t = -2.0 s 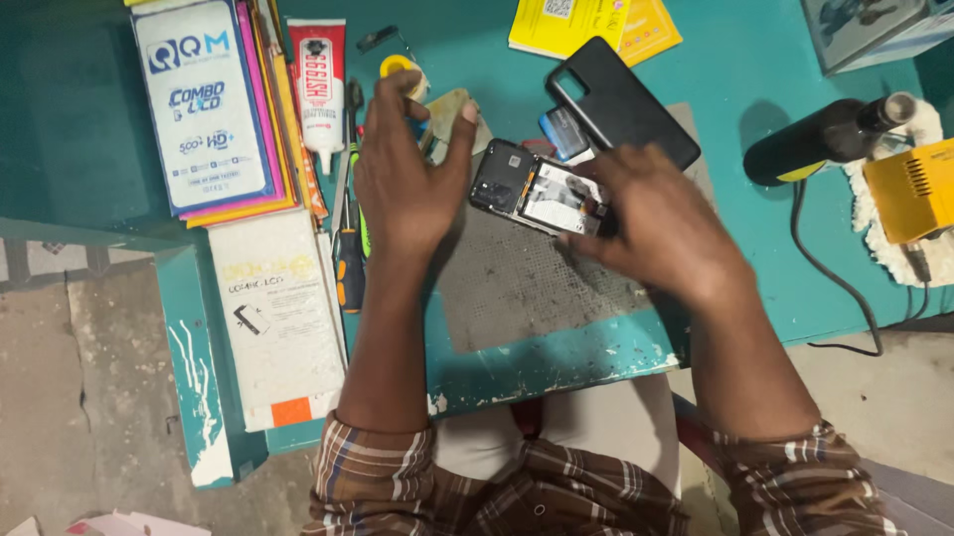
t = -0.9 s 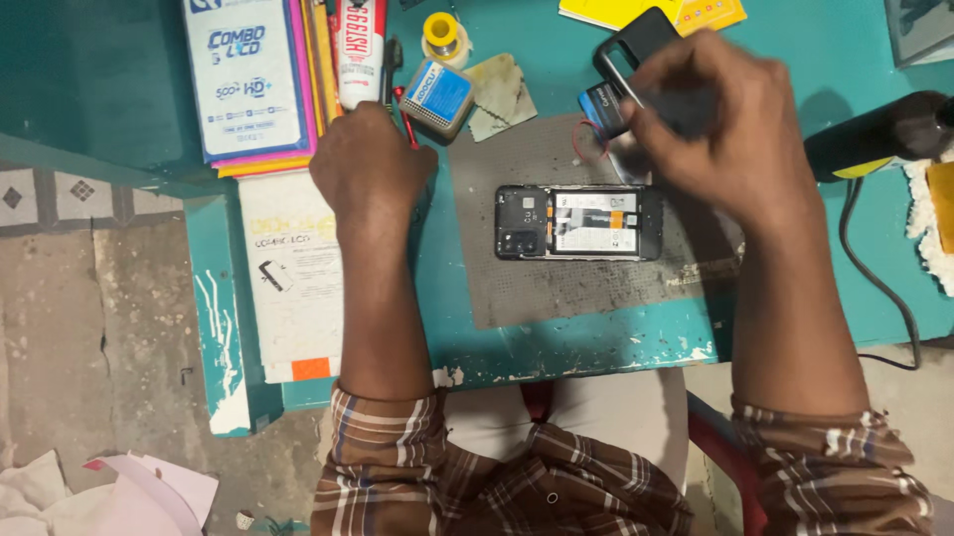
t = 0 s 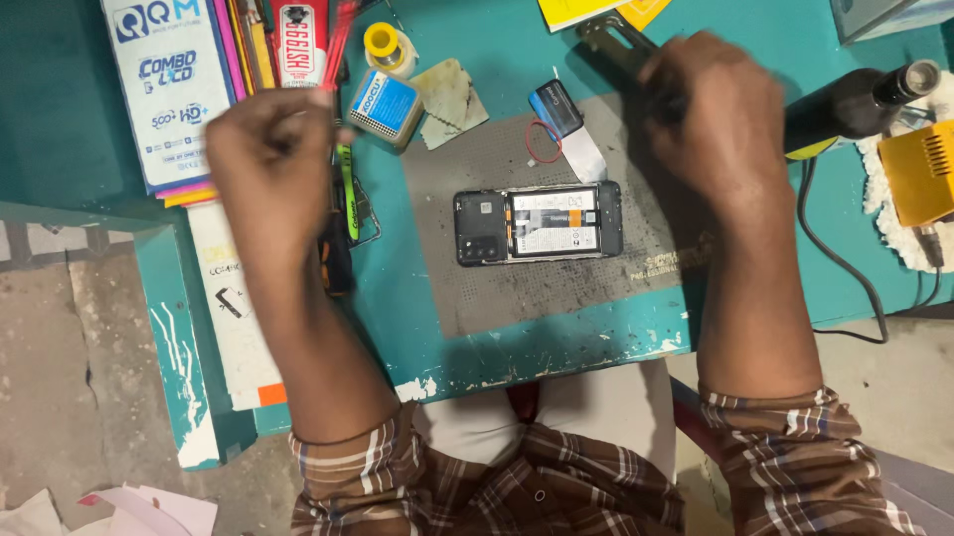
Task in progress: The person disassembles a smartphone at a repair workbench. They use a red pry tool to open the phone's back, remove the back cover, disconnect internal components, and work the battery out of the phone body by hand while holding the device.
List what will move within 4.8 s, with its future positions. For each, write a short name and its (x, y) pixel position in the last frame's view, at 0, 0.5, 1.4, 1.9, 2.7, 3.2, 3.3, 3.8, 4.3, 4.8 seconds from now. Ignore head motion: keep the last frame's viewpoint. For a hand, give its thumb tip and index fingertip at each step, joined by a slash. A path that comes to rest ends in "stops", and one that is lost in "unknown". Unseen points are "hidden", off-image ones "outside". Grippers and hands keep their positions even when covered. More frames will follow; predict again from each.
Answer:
black phone back cover: (634, 67) (639, 100) stops
red screwdriver: (337, 52) (579, 87) (560, 152) (550, 160) (528, 165) stops
black motherboard cover plate: (480, 228) (480, 228) (504, 237) stops
left hand: (321, 104)/(328, 95) (547, 143)/(538, 122) (541, 288)/(503, 129) (544, 290)/(502, 126) (491, 134)/(483, 128) (487, 217)/(480, 204) (490, 217)/(480, 205) (491, 216)/(481, 205) (497, 209)/(481, 204) (498, 207)/(482, 203)
right hand: (652, 111)/(653, 77) (557, 110)/(544, 98) (550, 173)/(581, 117) (541, 179)/(566, 125) (527, 152)/(531, 135) (540, 158)/(538, 133) (530, 162)/(535, 136) (520, 169)/(529, 146) (529, 153)/(525, 120) (534, 157)/(527, 126)

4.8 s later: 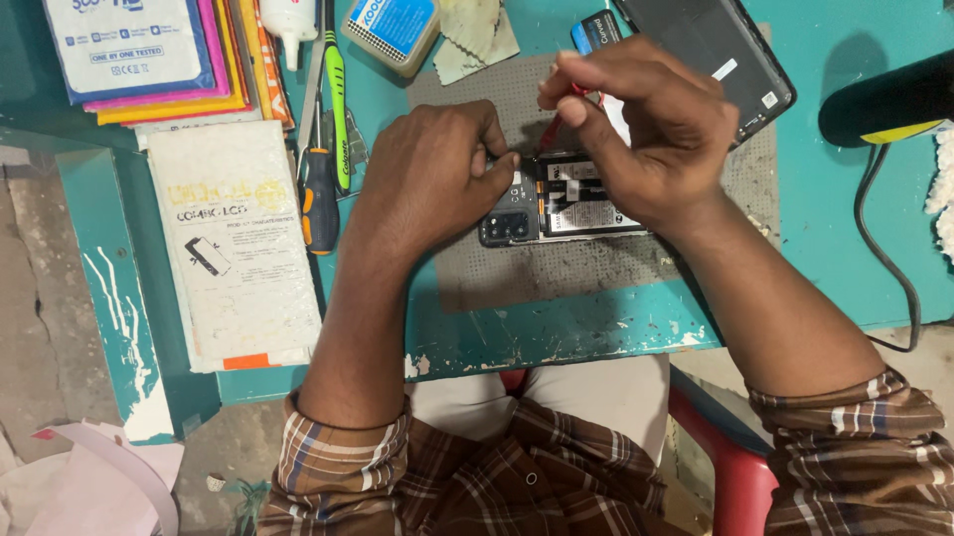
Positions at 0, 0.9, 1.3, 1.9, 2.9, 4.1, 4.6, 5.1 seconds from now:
right hand: (565, 108)/(564, 67) (556, 142)/(572, 118) (554, 141)/(568, 112) (558, 129)/(568, 85) (570, 116)/(568, 77) (538, 157)/(552, 114) (567, 115)/(569, 76) (544, 146)/(559, 117)

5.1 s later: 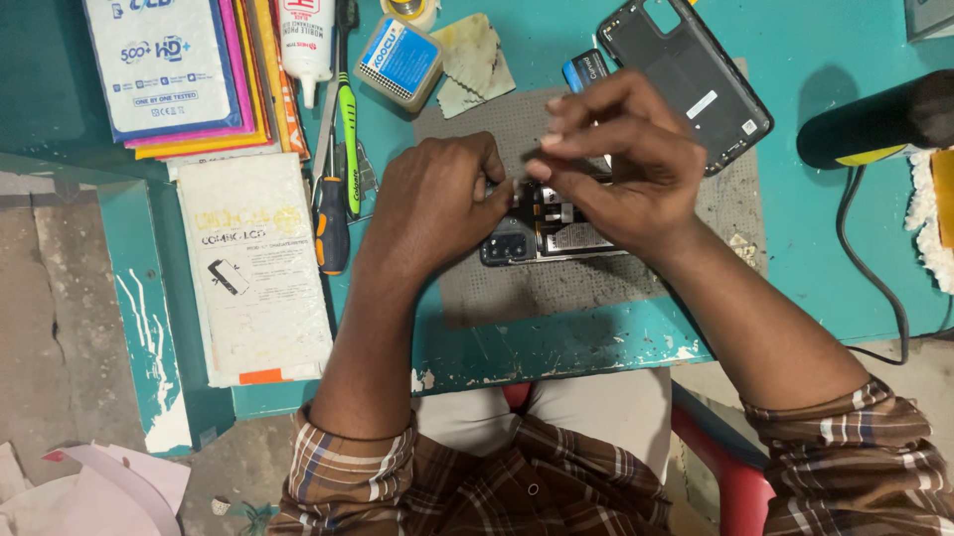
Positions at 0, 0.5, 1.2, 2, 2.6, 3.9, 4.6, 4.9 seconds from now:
red screwdriver: (552, 158) (549, 153) (620, 222) (593, 244) (562, 250) (522, 260) (503, 258) (495, 257)
black motherboard cover plate: (508, 229) (509, 228) (514, 214) (514, 216) (514, 216) (504, 221) (500, 214) (501, 211)
left hand: (506, 194)/(490, 179) (506, 198)/(487, 182) (504, 266)/(497, 169) (504, 271)/(500, 171) (491, 273)/(500, 172) (485, 277)/(489, 180) (498, 261)/(489, 178) (500, 261)/(487, 178)
right hand: (540, 172)/(553, 146) (550, 142)/(551, 106) (606, 227)/(658, 202) (569, 244)/(617, 226) (542, 262)/(584, 242) (511, 301)/(516, 271) (513, 297)/(514, 272) (504, 278)/(491, 258)

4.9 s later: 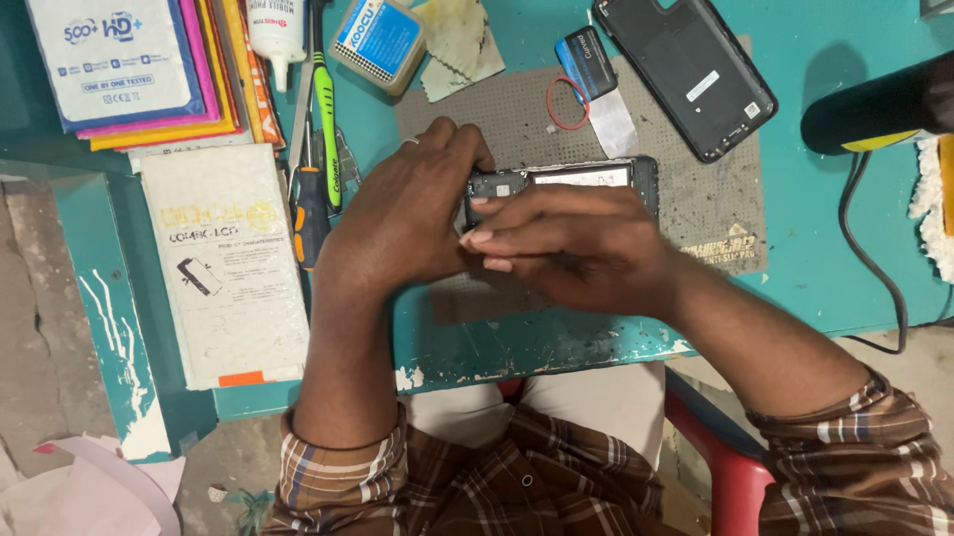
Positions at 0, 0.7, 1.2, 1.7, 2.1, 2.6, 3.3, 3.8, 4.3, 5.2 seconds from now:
red screwdriver: (486, 249) (495, 246) (511, 239) (506, 215) (507, 232) (496, 228) (538, 166) (559, 142) (593, 116) (602, 81)
black motherboard cover plate: (492, 198) (490, 199) (491, 209) (488, 211) (491, 212) (489, 211) (506, 214) (519, 210) (522, 210) (514, 217)
left hand: (492, 250)/(477, 164) (493, 255)/(477, 164) (491, 258)/(476, 164) (473, 263)/(475, 160) (473, 262)/(475, 162) (474, 265)/(473, 163) (477, 266)/(479, 168) (494, 260)/(488, 161) (501, 265)/(487, 170) (562, 281)/(538, 192)
right hand: (496, 270)/(481, 250) (497, 261)/(484, 237) (500, 276)/(505, 255) (509, 258)/(498, 232) (507, 268)/(498, 239) (506, 258)/(490, 224) (547, 186)/(550, 104) (555, 145)/(595, 93) (584, 113)/(630, 66) (603, 47)/(644, 13)

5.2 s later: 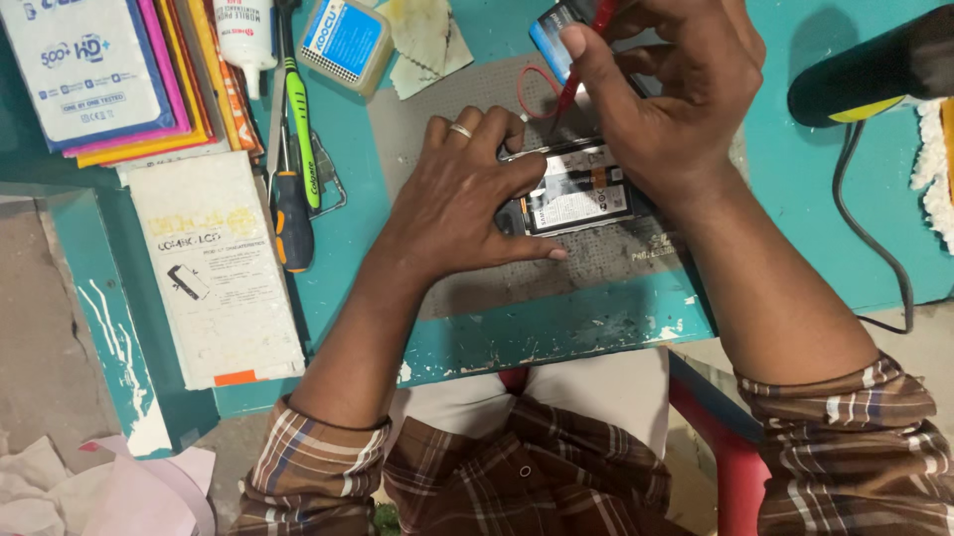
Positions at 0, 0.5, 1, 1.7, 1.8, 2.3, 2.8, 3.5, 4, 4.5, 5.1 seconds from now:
red screwdriver: (580, 67) (574, 71) (573, 68) (577, 64) (578, 71) (560, 104) (583, 79) hidden hidden (708, 15) (661, 15)
black motherboard cover plate: (508, 208) (508, 209) (505, 206) (483, 201) (482, 198) (479, 157) (506, 119) hidden hidden (652, 23) (652, 23)
left hand: (559, 270)/(531, 182) (556, 276)/(531, 191) (558, 271)/(519, 192) (501, 232)/(494, 177) (501, 229)/(492, 174) (513, 186)/(485, 43) (526, 224)/(470, 31) (521, 224)/(461, 35) (526, 224)/(466, 43) (524, 221)/(488, 59) (546, 246)/(557, 187)
right hand: (579, 32)/outside (567, 45)/(593, 10) (568, 49)/(589, 17) (578, 48)/(589, 21) (567, 39)/(586, 29) (510, 152)/(506, 65) (535, 126)/(530, 42) (740, 27)/(738, 15) (721, 44)/(721, 17) (683, 50)/(707, 21) (675, 18)/(657, 26)

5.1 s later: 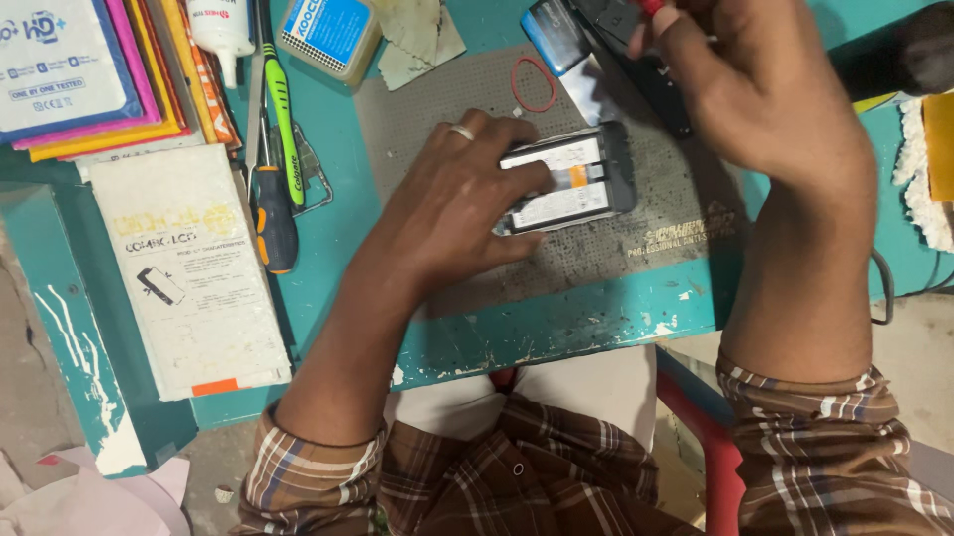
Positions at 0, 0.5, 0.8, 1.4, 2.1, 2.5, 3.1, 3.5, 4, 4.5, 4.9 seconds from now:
opened smartphone body: (537, 185) (493, 187) (483, 186) stops
red screwdriver: (651, 7) (621, 53) (631, 104) (603, 125) (579, 124) (577, 116) (567, 116) (567, 117) (565, 112) (576, 135) (578, 135)
left hand: (534, 243)/(545, 182) (532, 246)/(553, 169) (515, 235)/(521, 172) (519, 240)/(514, 174) (517, 237)/(517, 168) (518, 242)/(513, 180) (517, 243)/(512, 177) (515, 242)/(512, 176) (518, 243)/(512, 175) (516, 242)/(515, 166) (517, 243)/(517, 164)
right hand: (665, 11)/(648, 19) (634, 28)/outside (613, 90)/(669, 34) (573, 132)/(629, 85) (561, 147)/(586, 111) (556, 129)/(574, 101) (544, 135)/(561, 101) (548, 134)/(561, 97) (548, 127)/(561, 93) (542, 155)/(572, 116) (548, 164)/(582, 122)

